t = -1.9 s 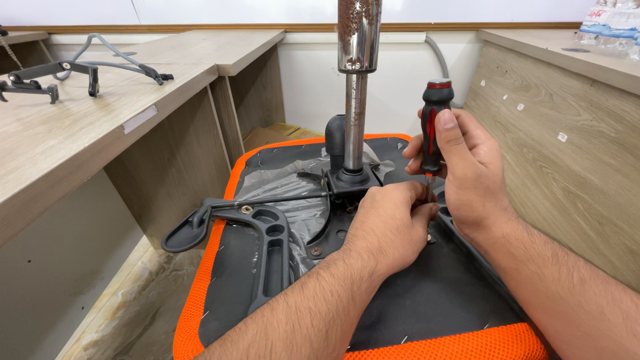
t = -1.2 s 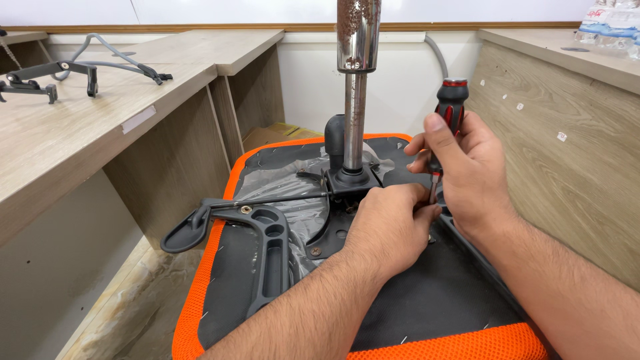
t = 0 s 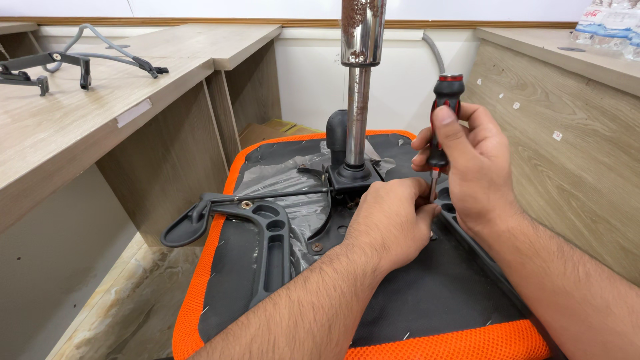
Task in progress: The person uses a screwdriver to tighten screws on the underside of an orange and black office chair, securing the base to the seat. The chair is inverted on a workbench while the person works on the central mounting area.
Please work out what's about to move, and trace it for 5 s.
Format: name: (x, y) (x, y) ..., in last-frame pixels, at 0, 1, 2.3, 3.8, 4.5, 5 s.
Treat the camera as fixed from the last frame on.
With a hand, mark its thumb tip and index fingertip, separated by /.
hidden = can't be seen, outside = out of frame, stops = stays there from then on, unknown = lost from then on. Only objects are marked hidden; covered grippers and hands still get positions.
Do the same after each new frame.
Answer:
left hand: (434, 211)/(428, 206) (432, 209)/(427, 206) (432, 212)/(428, 208) (428, 214)/(427, 207) (428, 216)/(425, 210) (427, 232)/(423, 212)
right hand: (444, 111)/(436, 115) (435, 110)/(432, 117) (428, 113)/(429, 119) (427, 115)/(422, 124) (445, 111)/(420, 119) (423, 119)/(428, 115)

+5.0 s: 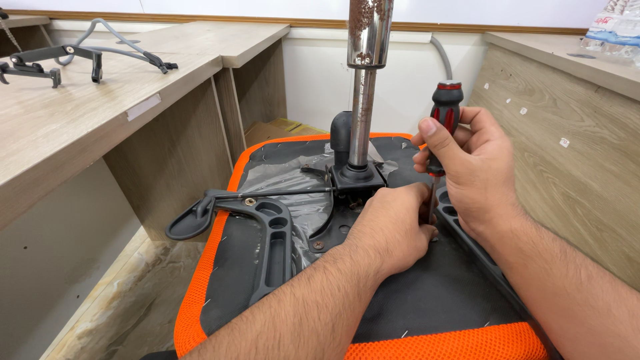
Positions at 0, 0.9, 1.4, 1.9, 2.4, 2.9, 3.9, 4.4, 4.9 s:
right hand: (432, 121)/(436, 117) (435, 116)/(426, 126) (436, 119)/(436, 123) (452, 112)/(428, 122) (439, 118)/(439, 119) (455, 112)/(427, 124) (471, 88)/(423, 119) (451, 66)/(425, 116) (408, 84)/(433, 114)

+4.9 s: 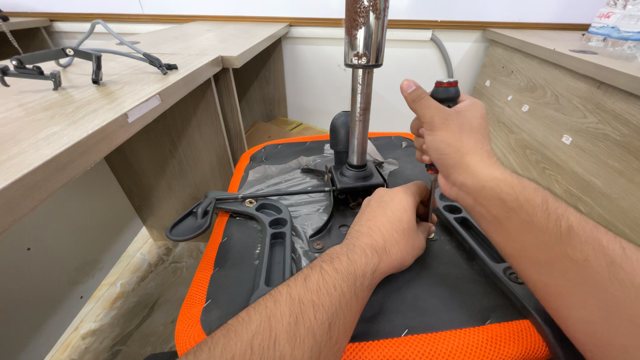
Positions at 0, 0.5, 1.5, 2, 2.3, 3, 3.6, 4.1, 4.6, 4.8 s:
right hand: (407, 86)/(432, 116) (410, 92)/(432, 117) (402, 83)/(426, 115) (410, 82)/(430, 117) (413, 89)/(439, 115) (411, 94)/(441, 118) (407, 94)/(435, 121) (402, 86)/(438, 120) (431, 77)/(443, 110) (415, 81)/(443, 117)

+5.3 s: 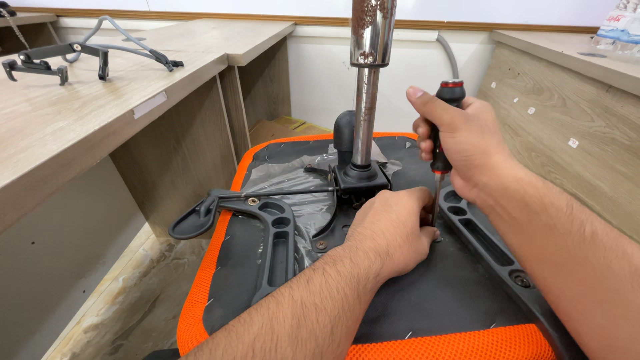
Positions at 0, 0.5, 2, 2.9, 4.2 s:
left hand: (434, 235)/(429, 219) (436, 236)/(429, 216) (434, 236)/(430, 216) (434, 240)/(429, 217) (438, 214)/(433, 210)
right hand: (415, 93)/(431, 116) (429, 86)/(444, 114) (493, 82)/(451, 100) (464, 82)/(468, 95) (495, 80)/(438, 111)

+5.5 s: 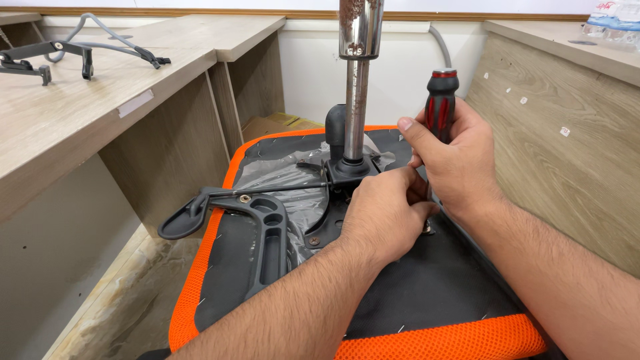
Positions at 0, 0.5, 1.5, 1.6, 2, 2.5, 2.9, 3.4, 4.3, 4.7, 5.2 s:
left hand: (432, 210)/(422, 202) (430, 206)/(429, 198) (434, 213)/(430, 203) (433, 217)/(425, 206) (433, 219)/(420, 209) (434, 212)/(429, 204) (436, 214)/(422, 208) (436, 207)/(432, 203) (441, 198)/(435, 192) (437, 206)/(427, 200) (433, 212)/(428, 199)
right hand: (403, 122)/(417, 124) (405, 122)/(421, 124) (404, 126)/(422, 123) (405, 125)/(422, 124) (404, 127)/(420, 123) (406, 125)/(423, 122) (405, 126)/(421, 123) (408, 122)/(423, 121) (412, 114)/(439, 98) (438, 97)/(449, 93) (470, 89)/(433, 101)

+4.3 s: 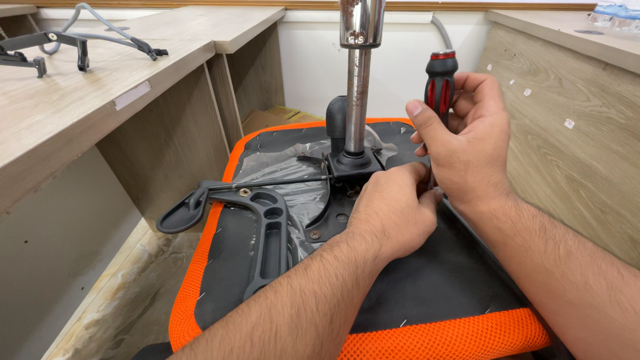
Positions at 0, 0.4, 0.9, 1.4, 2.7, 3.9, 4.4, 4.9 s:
black and red screwdriver: (436, 121) (445, 121) (445, 121) (456, 122) (442, 120) (434, 119) (433, 120) (439, 118)
left hand: (444, 189)/(437, 184) (440, 197)/(430, 192) (436, 204)/(431, 191) (425, 220)/(430, 193) (433, 198)/(426, 191) (436, 185)/(431, 182) (435, 191)/(422, 191) (436, 198)/(425, 194)
right hand: (416, 104)/(443, 87) (443, 85)/(454, 82) (476, 77)/(436, 91) (468, 75)/(459, 87) (443, 84)/(446, 88) (421, 92)/(433, 97) (429, 90)/(440, 88) (425, 93)/(441, 96)

